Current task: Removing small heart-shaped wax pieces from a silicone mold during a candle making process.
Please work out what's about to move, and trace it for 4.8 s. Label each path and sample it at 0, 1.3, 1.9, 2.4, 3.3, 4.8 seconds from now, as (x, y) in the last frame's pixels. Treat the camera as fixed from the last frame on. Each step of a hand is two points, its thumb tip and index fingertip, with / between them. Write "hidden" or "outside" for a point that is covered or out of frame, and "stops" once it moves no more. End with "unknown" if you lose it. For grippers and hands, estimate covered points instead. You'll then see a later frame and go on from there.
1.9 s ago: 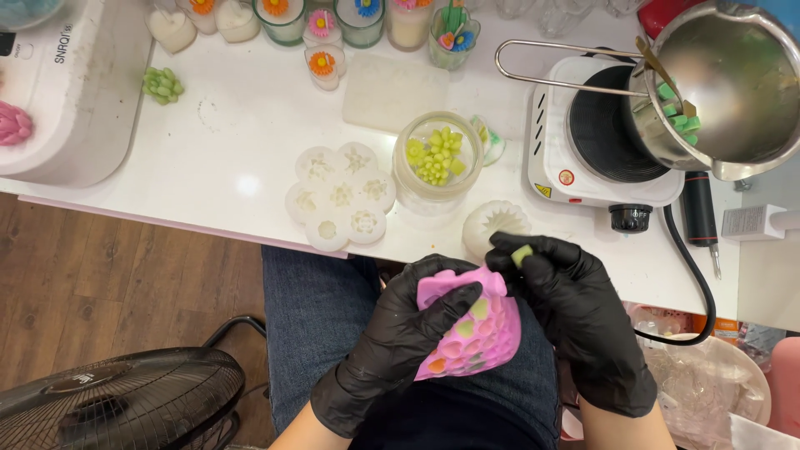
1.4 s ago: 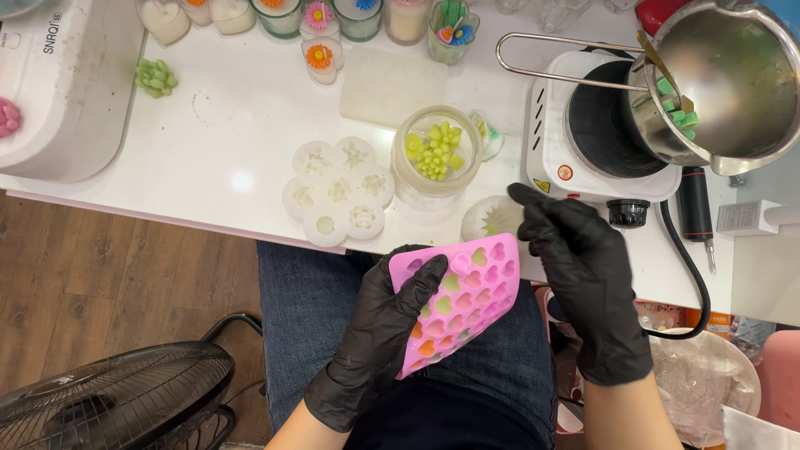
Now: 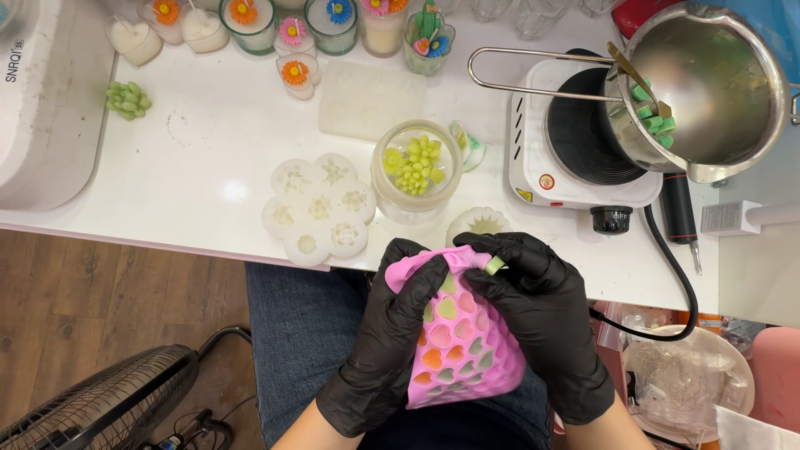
pink silicone heart mold: (460, 330) (447, 333) (522, 294) (633, 174) (591, 163) (636, 146)
light green wax heart: (448, 284) (432, 305) (531, 248) hidden hidden hidden
light green wax heart: (446, 309) (428, 333) (507, 279) (688, 109) (607, 116) (646, 109)
light green wax heart: (429, 312) (405, 339) (474, 277) hidden hidden hidden
left hand: (445, 267)/(466, 259) (423, 287)/(416, 284) (533, 226)/(507, 208) (736, 52)/(702, 27) (668, 77)/(636, 61) (712, 65)/(661, 42)
right hand: (470, 283)/(476, 245) (701, 98)/(724, 88) (627, 199)/(592, 145) (704, 83)/(703, 26) (680, 112)/(672, 78) (754, 100)/(762, 44)

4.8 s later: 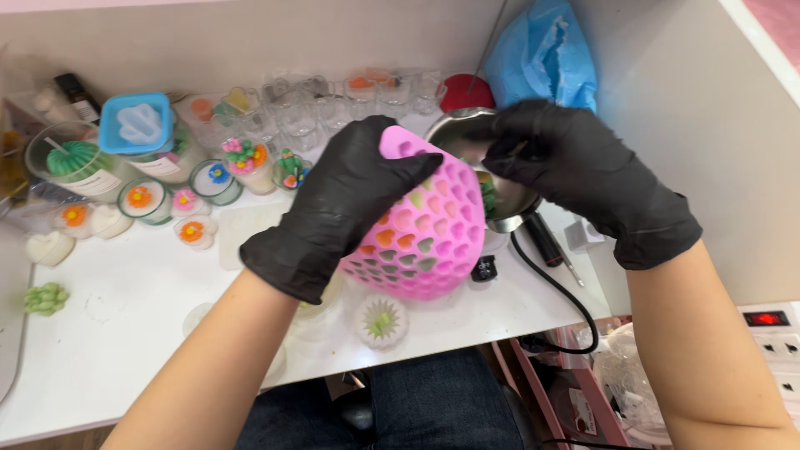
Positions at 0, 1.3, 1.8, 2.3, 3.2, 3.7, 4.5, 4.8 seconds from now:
pink silicone heart mold: (422, 225) (423, 233) (419, 224) (430, 224) (337, 371) (340, 371) (334, 361) (333, 348)
light green wax heart: hidden (411, 185) (434, 178) (437, 202) (333, 344) (347, 333) hidden hidden
light green wax heart: (418, 199) (422, 207) (428, 200) (432, 228) hidden hidden (323, 372) (337, 366)
light green wax heart: hidden (404, 206) (406, 200) (409, 232) (334, 366) (334, 369) (306, 390) (321, 383)
left hand: (435, 165)/(410, 153) (397, 139)/(380, 170) (400, 139)/(390, 160) (398, 166)/(414, 173) (290, 320)/(317, 327) (285, 337)/(318, 328) (258, 361)/(265, 335) (277, 355)/(293, 334)
right hand: (495, 165)/(483, 129) (503, 171)/(497, 102) (463, 195)/(447, 148) (449, 238)/(459, 188) (339, 371)/(325, 323) (344, 356)/(331, 323) (393, 318)/(386, 301) (330, 395)/(321, 357)

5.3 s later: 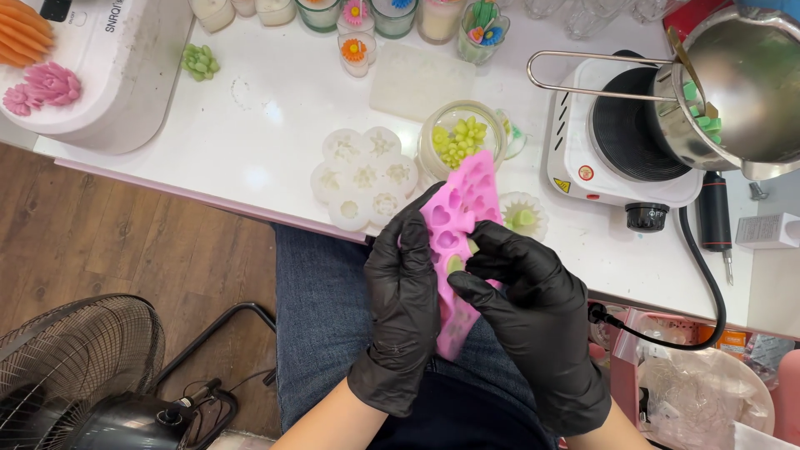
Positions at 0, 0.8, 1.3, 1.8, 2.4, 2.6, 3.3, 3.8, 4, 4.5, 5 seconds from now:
pink silicone heart mold: (462, 244) (463, 254) (418, 242) (438, 263) (446, 240) (438, 251) (430, 250) (449, 270) (469, 284) (529, 288) (521, 291)
light green wax heart: (471, 246) (497, 246) (531, 222) hidden hidden hidden hidden hidden hidden hidden hidden
light green wax heart: (455, 265) (453, 272) (396, 270) (420, 285) (453, 282) (450, 289) (511, 256) hidden hidden hidden hidden
left hand: (416, 221)/(437, 199) (412, 231)/(437, 214) (372, 226)/(385, 213) (403, 234)/(415, 221) (413, 239)/(420, 223) (404, 244)/(416, 222) (378, 237)/(387, 208) (390, 240)/(426, 224) (408, 232)/(453, 228) (500, 274)/(505, 235) (505, 263)/(495, 234)
right hand: (463, 287)/(488, 231) (499, 254)/(496, 230) (522, 240)/(535, 208) (435, 305)/(448, 263) (437, 308)/(457, 257) (440, 306)/(454, 264) (527, 248)/(496, 242) (512, 237)/(534, 191) (566, 231)/(554, 202) (577, 262)/(588, 222) (567, 281)/(576, 244)

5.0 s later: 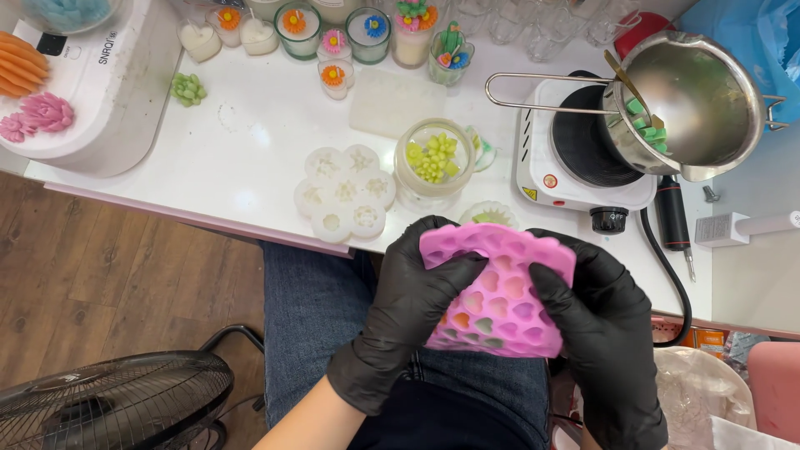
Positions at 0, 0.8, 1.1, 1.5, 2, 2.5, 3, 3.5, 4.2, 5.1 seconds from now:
pink silicone heart mold: (496, 290) (490, 295) (482, 297) (494, 295) (491, 285) (454, 259) (422, 269) (297, 276) (166, 257) (170, 246)
pink wax heart: (505, 259) (496, 261) (491, 258) (502, 252) (495, 252) (464, 246) (390, 241) (305, 234) (132, 95) (43, 124)
left hand: (479, 263)/(470, 238) (460, 286)/(458, 242) (459, 278)/(454, 238) (445, 279)/(454, 240) (448, 277)/(462, 238) (442, 262)/(433, 231) (420, 261)/(409, 235) (286, 258)/(272, 239) (132, 269)/(131, 245) (132, 258)/(161, 228)
right hand: (538, 279)/(545, 245) (530, 269)/(538, 237) (526, 264)/(536, 235) (539, 258)/(547, 232) (535, 257)/(541, 231) (484, 289)/(511, 243) (446, 274)/(456, 220) (305, 259)/(290, 205) (150, 118)/(118, 83) (164, 171)/(118, 136)

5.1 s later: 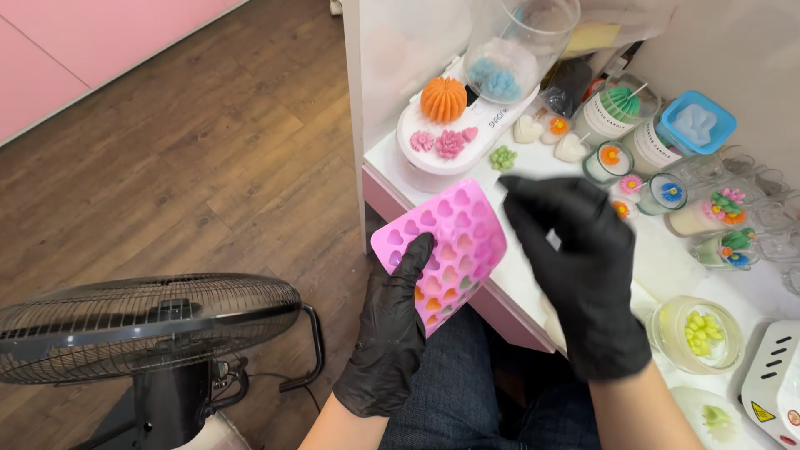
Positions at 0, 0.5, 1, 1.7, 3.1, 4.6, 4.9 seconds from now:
pink silicone heart mold: (441, 254) (469, 273) (471, 289) (453, 256) (527, 290) (486, 264) (456, 257)
pink wax heart: hidden (507, 264) (509, 269) (492, 131) stops
pink wax heart: hidden hidden hidden hidden hidden (536, 204) (503, 118)
left hand: (421, 248)/(433, 232) (480, 271)/(469, 237) (474, 281)/(472, 241) (450, 252)/(428, 217) (518, 283)/(505, 259) (464, 248)/(463, 220) (430, 240)/(425, 217)
right hand: (508, 213)/(512, 179) (498, 287)/(508, 240) (502, 287)/(505, 249) (484, 136)/(490, 127) (542, 282)/(546, 230) (529, 219)/(537, 187) (502, 129)/(506, 103)

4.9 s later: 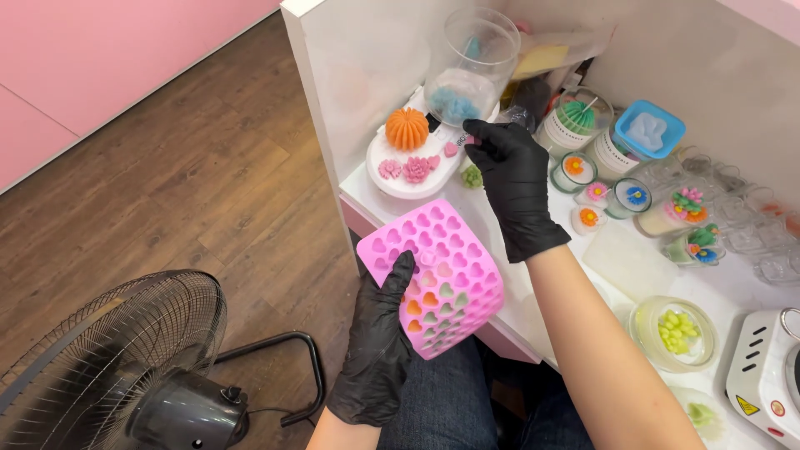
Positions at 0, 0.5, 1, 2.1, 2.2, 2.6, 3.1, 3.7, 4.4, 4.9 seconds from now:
pink silicone heart mold: (434, 275) (439, 279) (475, 296) (450, 300) (444, 302) (428, 269) (404, 272) (424, 277) (451, 270) (434, 272)
pink wax heart: hidden hidden (490, 316) (479, 298) (473, 294) (483, 198) (445, 166) (433, 159) stops
pink wax heart: hidden hidden hidden hidden hidden hidden hidden hidden (472, 294) (459, 279)
left hand: (407, 260)/(403, 238) (408, 265)/(409, 243) (462, 307)/(458, 274) (452, 300)/(445, 263) (447, 299)/(442, 258) (427, 274)/(417, 247) (399, 276)/(395, 253) (414, 273)/(409, 248) (450, 290)/(448, 254) (435, 279)/(440, 254)
right hand: (469, 149)/(470, 125) (471, 152)/(472, 128) (509, 283)/(514, 218) (476, 307)/(480, 276) (471, 303)/(471, 272) (480, 204)/(477, 196) (446, 178)/(457, 164) (512, 240)/(514, 219) (471, 315)/(489, 279) (454, 300)/(461, 267)

